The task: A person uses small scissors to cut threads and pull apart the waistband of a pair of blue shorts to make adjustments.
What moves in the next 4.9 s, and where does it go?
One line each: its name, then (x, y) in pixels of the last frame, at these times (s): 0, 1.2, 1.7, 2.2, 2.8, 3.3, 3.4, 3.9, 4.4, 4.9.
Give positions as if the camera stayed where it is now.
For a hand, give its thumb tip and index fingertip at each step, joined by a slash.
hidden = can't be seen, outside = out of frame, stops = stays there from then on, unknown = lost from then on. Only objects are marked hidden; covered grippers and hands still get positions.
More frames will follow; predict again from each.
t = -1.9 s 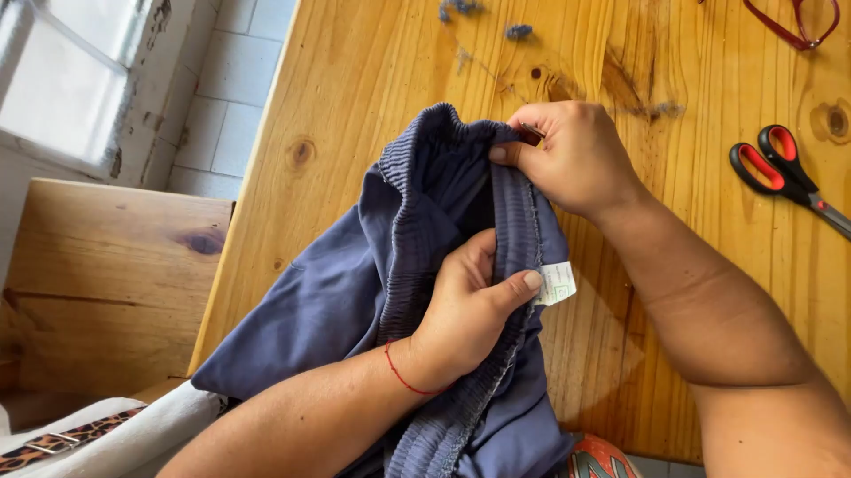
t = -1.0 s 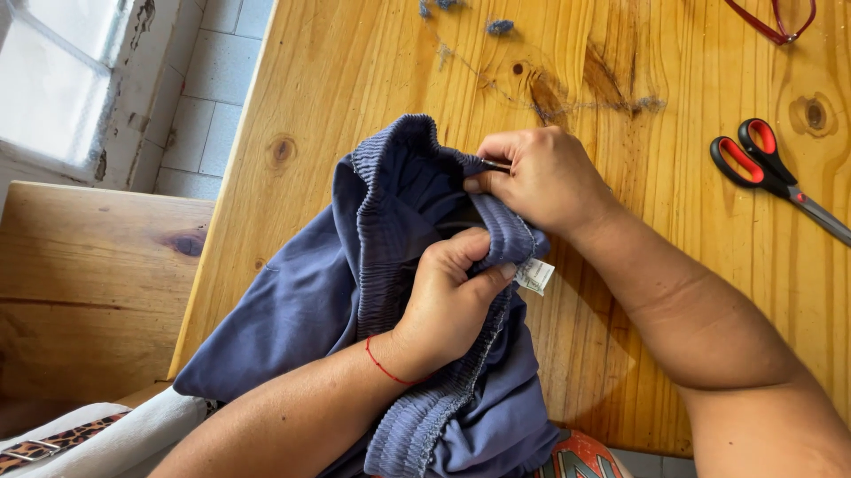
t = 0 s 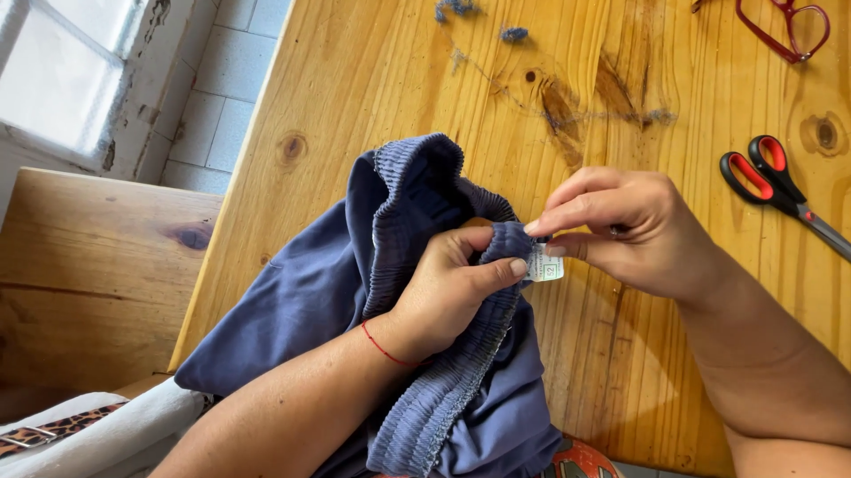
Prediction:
small silver scissors: (614, 231) hidden (609, 216) (588, 249) (598, 262) (655, 217) (644, 227) (635, 233) (635, 233) (626, 233)
left hand: (527, 265)/(534, 250) (513, 271)/(532, 250) (517, 264)/(533, 244) (517, 263)/(524, 258) (520, 246)/(523, 253) stops
right hand: (544, 250)/(534, 232) (555, 211)/(553, 219) (572, 234)/(564, 212) (540, 245)/(544, 244) (530, 299)/(528, 288) (588, 220)/(539, 204) (561, 241)/(549, 223) (548, 240)/(557, 243) (546, 239)/(560, 245) (543, 240)/(552, 244)

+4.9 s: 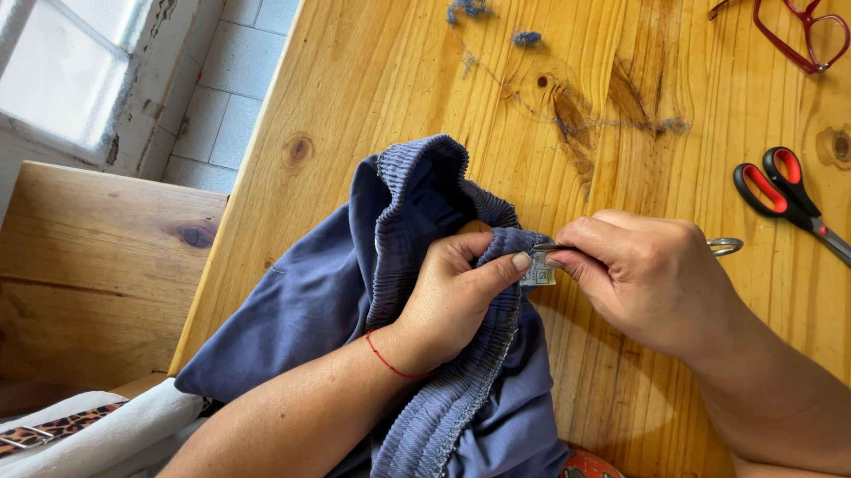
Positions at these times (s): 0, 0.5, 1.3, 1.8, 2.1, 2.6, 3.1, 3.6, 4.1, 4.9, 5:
small silver scissors: (641, 247) (633, 248) (623, 240) (625, 238) (621, 233) (648, 245) (641, 247) (640, 249) (640, 253) (618, 251) (617, 252)
left hand: (530, 259)/(540, 253) (529, 260)/(536, 260) (529, 262)/(540, 258) (532, 265)/(540, 261) (531, 265)/(545, 253) (527, 258)/(537, 254) (518, 265)/(534, 263) (519, 264)/(531, 264) (522, 261)/(536, 261) (528, 258)/(533, 261) (530, 257)/(529, 269)
right hand: (554, 251)/(563, 256) (547, 259)/(553, 252) (553, 246)/(538, 238) (558, 241)/(560, 243) (575, 223)/(576, 222) (555, 251)/(565, 256) (550, 253)/(561, 258) (547, 254)/(558, 255) (550, 252)/(561, 254) (570, 251)/(543, 241) (560, 250)/(542, 238)

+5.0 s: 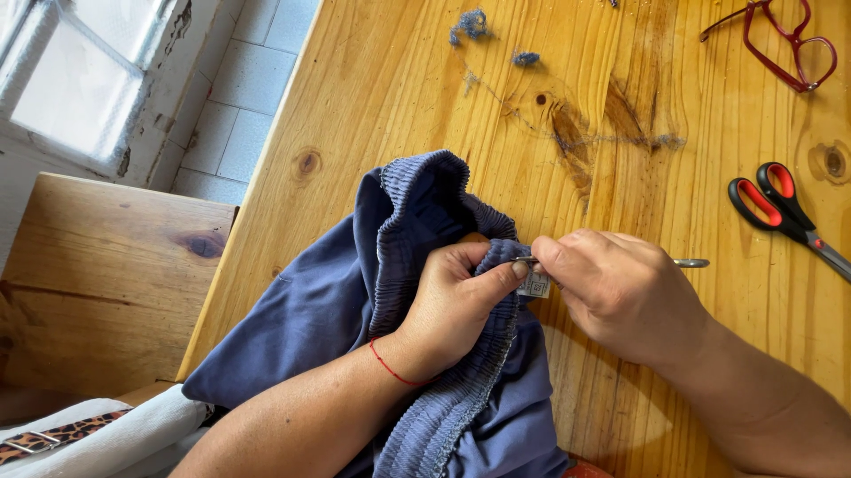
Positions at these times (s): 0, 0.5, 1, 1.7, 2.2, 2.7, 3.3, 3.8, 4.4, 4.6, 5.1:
small silver scissors: (612, 262) (607, 261) (631, 256) (606, 255) (615, 255) (610, 249) (612, 252) (618, 255) (653, 209) (655, 233) (611, 250)
left hand: (528, 267)/(527, 278) (529, 267)/(523, 283) (518, 274)/(536, 263) (516, 280)/(523, 275) (518, 279)/(525, 275) (518, 276)/(522, 270) (516, 278)/(520, 274) (523, 278)/(522, 278) (520, 281)/(548, 264) (519, 285)/(547, 263) (525, 282)/(537, 272)
right hand: (557, 259)/(539, 248) (570, 259)/(538, 256) (564, 259)/(570, 253) (557, 259)/(532, 259) (548, 264)/(531, 253) (545, 269)/(545, 269) (543, 260)/(535, 262) (549, 243)/(547, 254) (616, 179)/(626, 193) (580, 265)/(570, 226) (554, 238)/(560, 247)

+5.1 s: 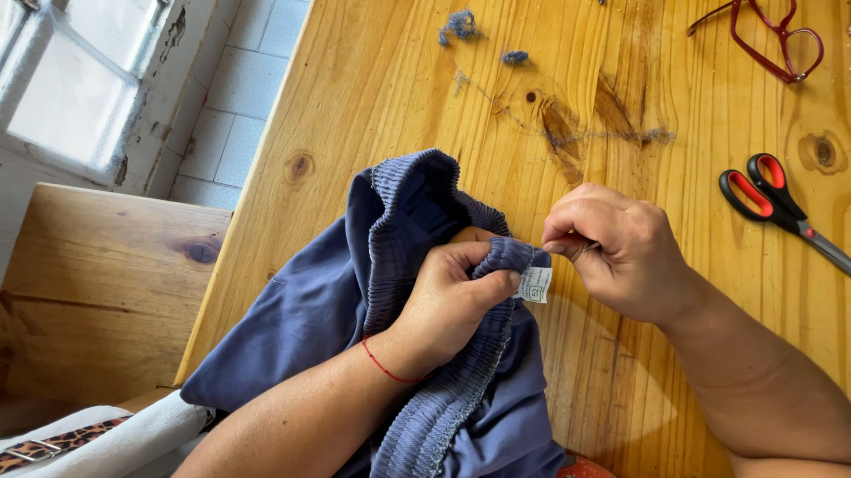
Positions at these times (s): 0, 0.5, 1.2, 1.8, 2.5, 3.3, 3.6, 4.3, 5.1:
small silver scissors: (601, 244) (637, 236) (620, 253) (615, 253) (610, 244) (604, 238) (590, 245) (634, 256) (632, 259)
left hand: (518, 279)/(530, 268) (516, 268)/(526, 262) (510, 269)/(529, 252) (513, 266)/(527, 257) (511, 265)/(528, 249) (513, 274)/(534, 254) (514, 276)/(526, 272) (512, 268)/(529, 255) (513, 269)/(525, 266)
right hand: (545, 234)/(551, 243) (577, 239)/(546, 226) (544, 252)/(549, 256) (542, 255)/(542, 255) (532, 260)/(548, 230) (532, 261)/(535, 230) (536, 239)/(546, 248) (546, 255)/(556, 259) (538, 254)/(559, 264)

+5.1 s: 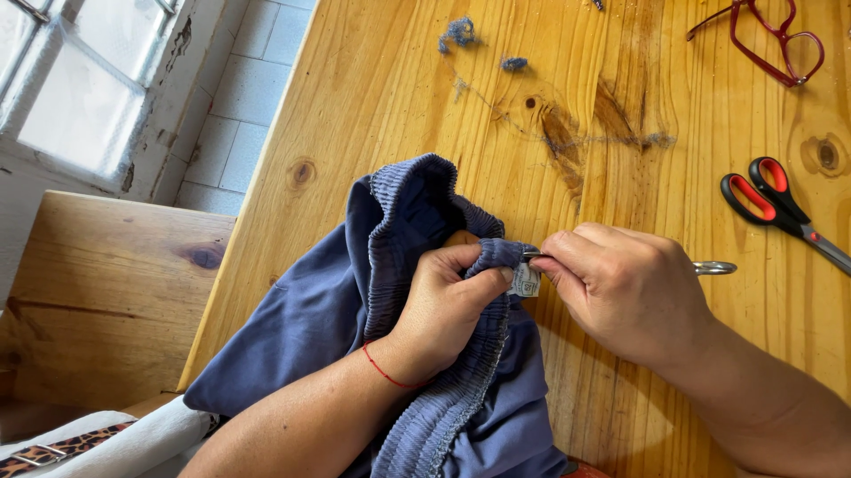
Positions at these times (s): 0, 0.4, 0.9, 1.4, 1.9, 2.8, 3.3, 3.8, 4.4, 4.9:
small silver scissors: (630, 262) (627, 259) (630, 259) (629, 259) (628, 261) (611, 254) (603, 253) (591, 259) (602, 247) (594, 251)
left hand: (512, 272)/(525, 269) (511, 272)/(527, 265) (512, 271)/(525, 266) (512, 271)/(524, 271) (511, 272)/(524, 267) (512, 267)/(522, 268) (508, 262)/(499, 282) (503, 257)/(502, 271) (497, 255)/(495, 268) (508, 260)/(502, 279)
right hand: (537, 257)/(558, 267) (534, 257)/(549, 263) (538, 256)/(555, 266) (536, 258)/(555, 265) (534, 256)/(556, 265) (530, 257)/(543, 256) (529, 253)/(531, 246) (522, 249)/(515, 244) (538, 247)/(510, 230) (545, 243)/(508, 224)

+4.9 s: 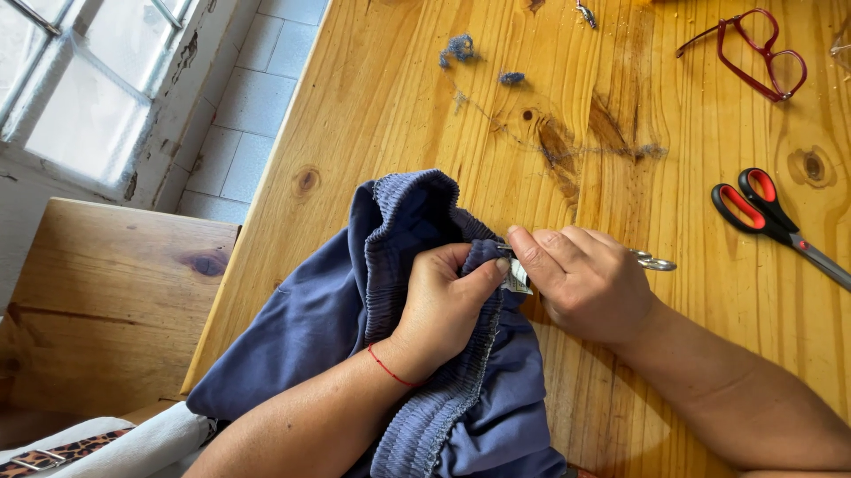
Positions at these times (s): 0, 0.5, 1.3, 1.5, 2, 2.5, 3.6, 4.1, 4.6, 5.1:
small silver scissors: (590, 255) (590, 256) (610, 224) (581, 254) (612, 213) (689, 146) (634, 236) (738, 177) (628, 241) (626, 244)
left hand: (507, 265)/(502, 283) (515, 267)/(510, 280) (510, 271)/(522, 272) (508, 277)/(517, 275) (499, 279)/(518, 264) (491, 294)/(504, 292) (508, 255)/(477, 289) (498, 270)/(489, 290) (475, 286)/(495, 272) (476, 288)/(502, 283)
right hand: (543, 248)/(507, 229) (531, 249)/(517, 244) (555, 217)/(556, 220) (517, 261)/(517, 243) (564, 205)/(567, 214) (656, 144)/(658, 147) (544, 249)/(558, 248) (663, 123)/(668, 149) (566, 262)/(551, 231) (557, 236)/(561, 243)

